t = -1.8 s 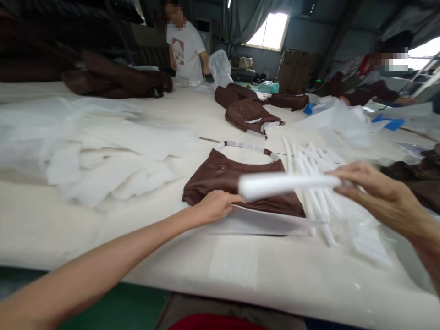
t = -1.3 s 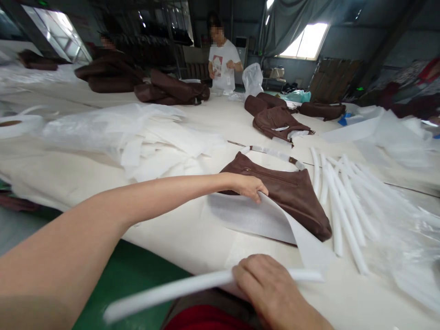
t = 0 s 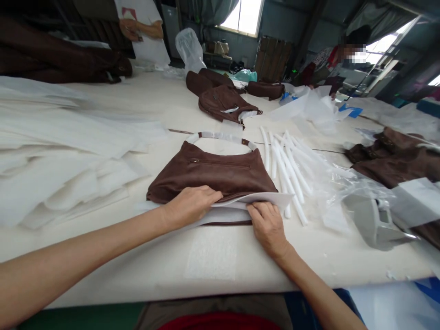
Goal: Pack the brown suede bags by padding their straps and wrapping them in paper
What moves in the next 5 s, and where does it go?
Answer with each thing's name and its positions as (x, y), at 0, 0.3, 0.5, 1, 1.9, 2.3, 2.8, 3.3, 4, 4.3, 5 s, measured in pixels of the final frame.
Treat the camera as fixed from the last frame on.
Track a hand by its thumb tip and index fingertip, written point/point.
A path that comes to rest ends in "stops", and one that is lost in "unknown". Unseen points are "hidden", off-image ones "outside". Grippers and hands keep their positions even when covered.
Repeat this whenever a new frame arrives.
brown suede bag: (214, 176) (214, 175) (214, 174) (213, 176) (223, 174) (227, 184) (231, 187) (231, 188) (209, 193) (199, 189) (199, 189)
white foam tube: (237, 205) (241, 207) (242, 207) (238, 206) (226, 200) hidden hidden hidden hidden hidden hidden
folded white paper sheet: (230, 211) (232, 212) (229, 213) (221, 214) (224, 216) (220, 221) (203, 225) (203, 225) (203, 225) (166, 230) (163, 224)
right hand: (256, 214)/(248, 209) (283, 208)/(285, 200) (279, 209)/(285, 215) (280, 210)/(281, 191) (248, 204)/(250, 204) (261, 209)/(238, 206) (264, 220)/(237, 218) (263, 225)/(239, 219) (211, 233)/(195, 211) (212, 227)/(195, 209) (213, 231)/(194, 219)

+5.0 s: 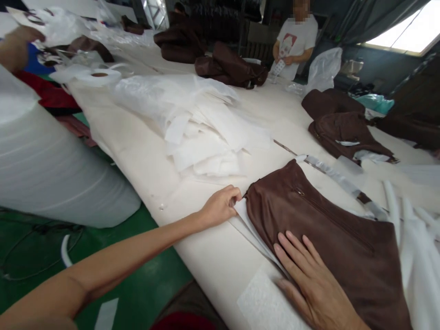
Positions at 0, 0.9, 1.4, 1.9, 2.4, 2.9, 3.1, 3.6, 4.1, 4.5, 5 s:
brown suede bag: (327, 243) (314, 223) (314, 230) stops
folded white paper sheet: (258, 237) outside stops
translucent wrapping paper strip: (265, 304) (265, 304) (335, 175) (349, 166) (300, 223) (308, 233) (315, 235) (314, 231) (316, 235) (320, 244) (315, 234)
left hand: (235, 211)/(237, 204) (307, 284)/(341, 274) (312, 264)/(329, 270) (304, 286)/(336, 271) (303, 292)/(324, 263) (301, 290)/(317, 268) (296, 268)/(305, 272) (280, 267)/(306, 257) (283, 260)/(307, 263) (280, 254)/(304, 264) (268, 267)/(307, 265)
right hand: (284, 274)/(275, 247) (354, 310)/(338, 286) (356, 175)/(353, 177) (340, 181)/(333, 182) (317, 235)/(308, 215) (319, 257)/(304, 235) (319, 259)/(303, 238) (321, 273)/(310, 245) outside/(281, 314) outside/(264, 318) (327, 277)/(317, 284)

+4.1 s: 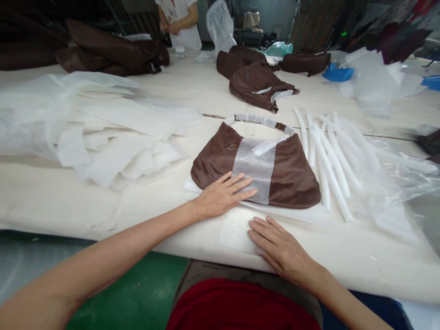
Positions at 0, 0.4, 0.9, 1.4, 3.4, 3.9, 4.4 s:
left hand: (240, 202)/(254, 193) (237, 200)/(253, 194) (230, 213)/(252, 193) (240, 184)/(236, 189) unknown
right hand: (264, 250)/(248, 233) (254, 251)/(235, 243) (257, 190)/(257, 199) (264, 178)/(269, 181) outside outside outside

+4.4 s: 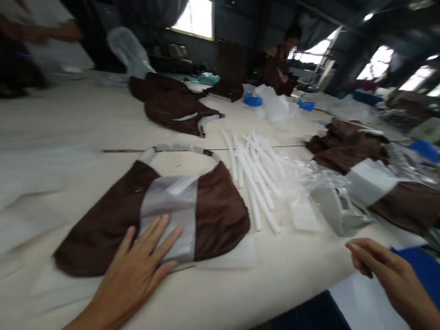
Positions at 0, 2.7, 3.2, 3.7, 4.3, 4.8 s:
right hand: (345, 247)/(352, 260) (364, 203)/(367, 208) (365, 232)/(374, 244) (275, 262)/(286, 273) (159, 230)/(161, 234) (152, 218)/(155, 201)

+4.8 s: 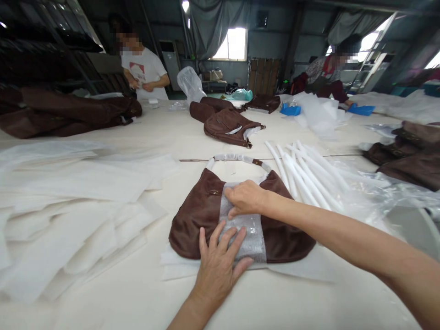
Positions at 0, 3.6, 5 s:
brown suede bag: (230, 127) (230, 127) (221, 130)
left hand: (246, 255)/(245, 231) (215, 194)/(211, 195) (206, 194)/(210, 195)
right hand: (228, 212)/(228, 198) (409, 183)/(405, 171) (235, 144)/(235, 148)

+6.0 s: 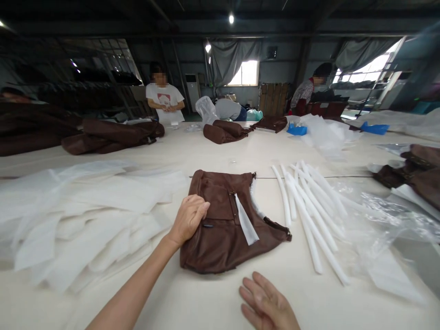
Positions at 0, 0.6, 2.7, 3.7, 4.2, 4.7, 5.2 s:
brown suede bag: (223, 223) (229, 255) (223, 281) (228, 272) (228, 274) (226, 262) (201, 258)
left hand: (209, 203)/(209, 218) (259, 239)/(258, 214) (168, 240)/(159, 253) (232, 187)/(232, 187) (227, 228)/(233, 215) (273, 213)/(270, 215) (275, 210)/(269, 215)
right hand: (259, 286)/(252, 274) (281, 297)/(267, 278) (310, 238)/(305, 234) (245, 220)/(246, 225) (300, 263)/(292, 255) (288, 266)/(280, 255) (262, 281)/(251, 267)

